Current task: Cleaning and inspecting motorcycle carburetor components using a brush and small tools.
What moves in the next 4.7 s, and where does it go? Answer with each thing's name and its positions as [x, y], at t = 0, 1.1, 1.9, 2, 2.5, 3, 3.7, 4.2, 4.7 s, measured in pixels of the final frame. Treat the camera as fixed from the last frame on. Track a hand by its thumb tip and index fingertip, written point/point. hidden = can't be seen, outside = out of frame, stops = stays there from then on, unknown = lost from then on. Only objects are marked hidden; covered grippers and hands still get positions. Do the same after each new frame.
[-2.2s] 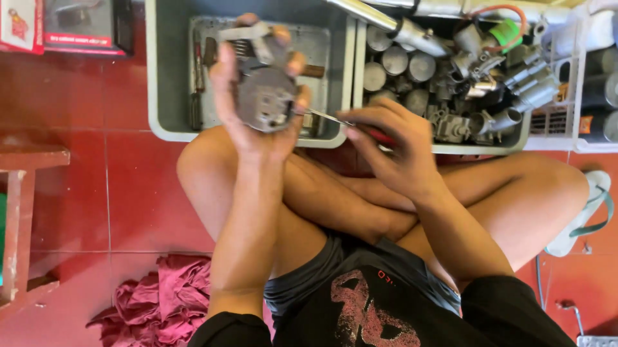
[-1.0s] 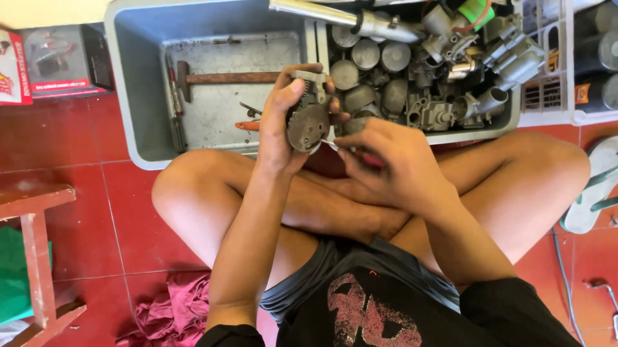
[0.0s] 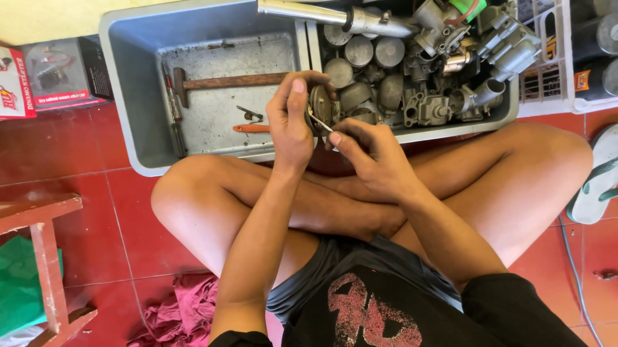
metal caliper-like part with round plate and spring: [318, 109] [309, 113] [305, 108] [311, 110] [304, 114] [302, 105] [305, 114] [304, 111] [308, 114]
red-handled screwdriver: [340, 136] [335, 136] [334, 134] [345, 139] [332, 140] [323, 130] [329, 140] stops
left hand: [298, 80]/[329, 82] [272, 85]/[322, 94] [269, 85]/[308, 84] [277, 86]/[317, 91] [261, 95]/[311, 93] [260, 89]/[303, 82] [257, 95]/[317, 92] [255, 95]/[311, 89] [264, 93]/[321, 95]
right hand: [334, 135]/[326, 143] [331, 132]/[328, 143] [326, 136]/[328, 144] [338, 142]/[340, 145] [329, 138]/[324, 152] [325, 127]/[314, 144] [329, 134]/[323, 154] [326, 131]/[321, 151] [327, 131]/[322, 157]

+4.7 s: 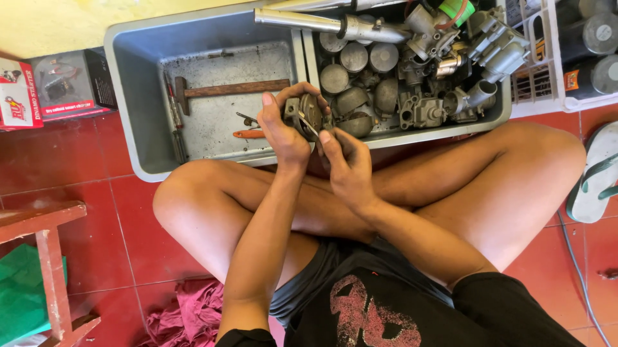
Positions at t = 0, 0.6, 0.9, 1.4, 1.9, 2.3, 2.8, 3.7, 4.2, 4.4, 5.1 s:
metal caliper-like part with round plate and spring: [305, 116] [300, 133] [310, 136] [314, 137] [318, 139] [321, 140] [317, 143] [332, 167] [305, 141] [306, 139] [299, 130]
red-handled screwdriver: [326, 142] [354, 153] [354, 158] [359, 161] [350, 148] [346, 143] [360, 156] [370, 145] [349, 160] [343, 165] [318, 164]
left hand: [262, 96]/[317, 96] [262, 126]/[321, 107] [287, 133]/[330, 116] [349, 140]/[346, 125] [350, 134]/[340, 124] [298, 134]/[337, 122] [289, 158]/[338, 121] [293, 140]/[358, 171] [252, 118]/[323, 130] [258, 122]/[317, 134] [237, 132]/[298, 125]
right hand: [324, 132]/[320, 158] [344, 151]/[342, 153] [347, 156]/[343, 158] [360, 160]/[366, 162] [358, 152]/[369, 155] [341, 148]/[340, 154] [352, 157]/[352, 164] [360, 144]/[367, 156] [343, 162]/[341, 165] [336, 167]/[338, 172] [318, 158]/[310, 179]

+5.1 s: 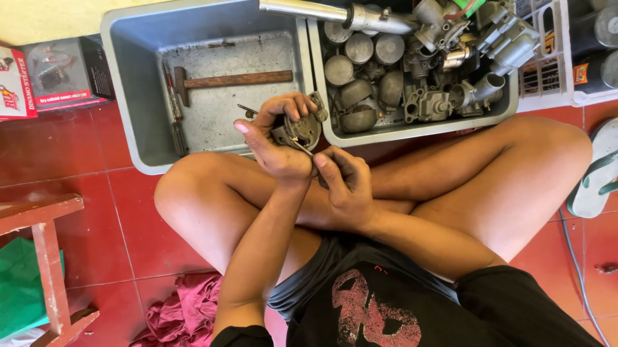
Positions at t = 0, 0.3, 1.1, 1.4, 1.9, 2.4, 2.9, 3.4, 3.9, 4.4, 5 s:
metal caliper-like part with round plate and spring: [300, 125] [305, 112] [299, 100] [306, 98] [311, 110] [305, 104] [283, 98] [320, 105] [325, 107] [319, 117] [290, 98]
red-handled screwdriver: [320, 160] [319, 147] [351, 128] [359, 140] [347, 141] [342, 131] [346, 130] [346, 140] [349, 140] [353, 136] [356, 125]
left hand: [237, 127]/[300, 120] [240, 102]/[291, 105] [287, 88]/[282, 41] [314, 98]/[305, 60] [318, 92]/[319, 75] [296, 81]/[296, 66] [273, 79]/[268, 52] [326, 94]/[333, 76] [336, 97]/[344, 82] [296, 78]/[334, 70] [262, 78]/[283, 58]
right hand: [319, 153]/[311, 175] [315, 143]/[312, 159] [336, 134]/[333, 120] [350, 135]/[352, 124] [323, 138]/[350, 144] [330, 136]/[355, 145] [334, 135]/[342, 133] [337, 146]/[348, 144] [339, 147]/[350, 146] [335, 147]/[347, 148] [350, 133]/[346, 117]

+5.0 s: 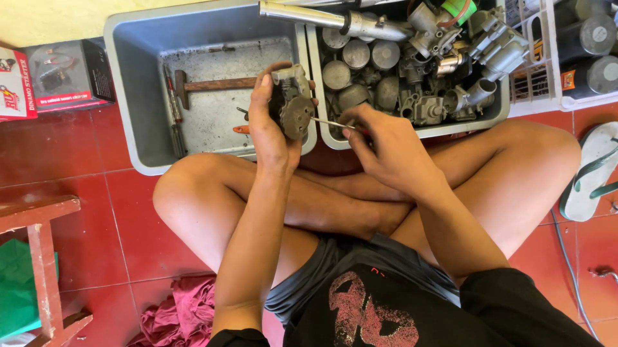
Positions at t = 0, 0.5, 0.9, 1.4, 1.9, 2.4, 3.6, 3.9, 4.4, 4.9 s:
metal caliper-like part with round plate and spring: [293, 102] [297, 95] [302, 88] [219, 90] [95, 127] [89, 130] [102, 129] [121, 119] [173, 122] [246, 150]
red-handled screwdriver: [355, 129] [377, 109] [377, 108] [324, 117] hidden hidden hidden hidden hidden [309, 201]
wooden-handled hammer: [229, 85] [229, 85] [229, 85] [229, 85] [229, 85] [229, 85] [287, 99] [289, 118] [333, 116] [376, 164]
orange-handled brush: [244, 129] [244, 129] [244, 129] [244, 129] [244, 129] [244, 129] [246, 138] [251, 137] [261, 136] [321, 167]
slim dark-handled metal tools: [176, 114] [176, 114] [176, 114] [176, 114] [176, 114] [176, 114] [210, 133] [223, 144] [239, 154] [315, 168]
left hand: [266, 82]/[286, 64] [265, 75]/[283, 60] [271, 77]/[284, 48] [189, 83]/[209, 54] [73, 131]/[68, 94] [67, 137]/[62, 103] [76, 136]/[70, 103] [92, 126]/[94, 95] [133, 126]/[154, 99] [220, 147]/[230, 115]
right hand: [350, 136]/[346, 121] [360, 116]/[365, 102] [350, 115]/[354, 100] [343, 126]/[334, 100] [264, 129]/[263, 127] [221, 86]/[204, 63] [259, 139]/[268, 118] [264, 144]/[271, 134] [285, 137]/[288, 119] [336, 172]/[341, 160]

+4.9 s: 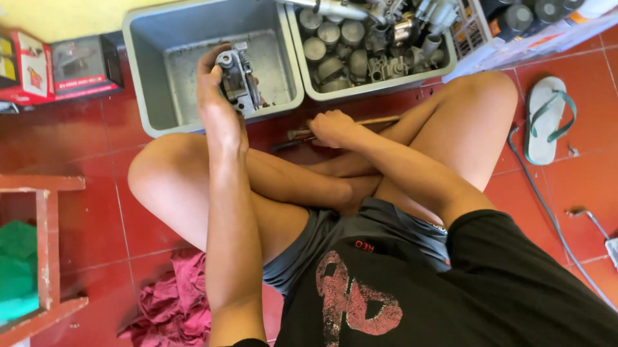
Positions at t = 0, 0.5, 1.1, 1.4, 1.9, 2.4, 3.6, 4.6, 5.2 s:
metal caliper-like part with round plate and spring: [239, 80] [279, 89] [254, 87] [254, 83] [260, 78] [282, 73] [267, 82] [268, 64] [282, 75]
wooden-handled hammer: [355, 124] [323, 130] stops
orange-handled brush: [305, 135] [306, 135] [308, 135] [309, 135] [315, 137] [314, 45] [313, 68] [310, 78] [310, 93]
slim dark-handled metal tools: [299, 133] [305, 136] [307, 122] [301, 116] stops
left hand: [216, 72]/[226, 46] [265, 72]/[275, 63] [229, 68]/[254, 68] [225, 64]/[256, 60] [227, 51]/[268, 56] [251, 48]/[281, 54] [241, 63]/[265, 52] [247, 51]/[259, 36] [260, 56]/[278, 49]
right hand: [319, 142]/[324, 131] [317, 151]/[318, 133] [320, 138]/[318, 130] [328, 143]/[325, 137] [325, 147]/[325, 133] [298, 22]/[287, 20] [292, 80]/[292, 76] [277, 92]/[285, 77] [283, 99]/[290, 62]

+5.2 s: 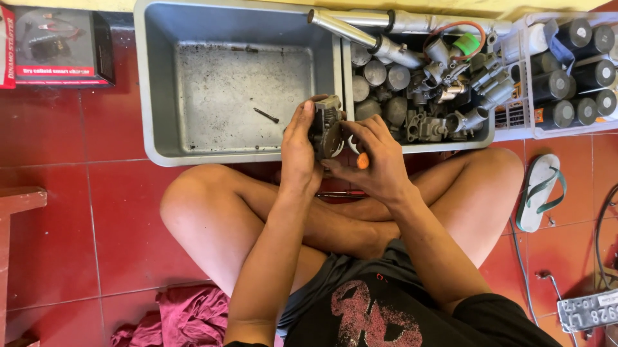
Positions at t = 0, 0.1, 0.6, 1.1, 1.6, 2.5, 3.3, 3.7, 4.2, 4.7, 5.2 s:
metal caliper-like part with round plate and spring: [327, 128] [325, 129] [326, 126] [323, 129] [320, 116] [322, 128] [326, 136] [314, 126] [327, 118] [328, 124] [333, 123]
orange-handled brush: [360, 154] [357, 155] [358, 154] [344, 152] [387, 132] [372, 158] [376, 168] [364, 161] [414, 137] [375, 151] [371, 153]
left hand: [306, 105]/[322, 98] [303, 106]/[319, 98] [305, 106]/[318, 98] [309, 116]/[318, 107] [302, 100]/[311, 83] [306, 113]/[314, 98] [305, 108]/[318, 94] [293, 110]/[302, 95] [316, 118]/[313, 85] [312, 113]/[318, 87] [310, 109]/[325, 94]
right hand: [326, 153]/[342, 120] [325, 154]/[340, 122] [323, 154]/[339, 123] [318, 153]/[335, 135] [365, 120]/[366, 143] [359, 156]/[362, 134] [354, 154]/[350, 153] [349, 165]/[349, 154] [398, 140]/[403, 129] [360, 143]/[349, 129] [328, 156]/[347, 130]

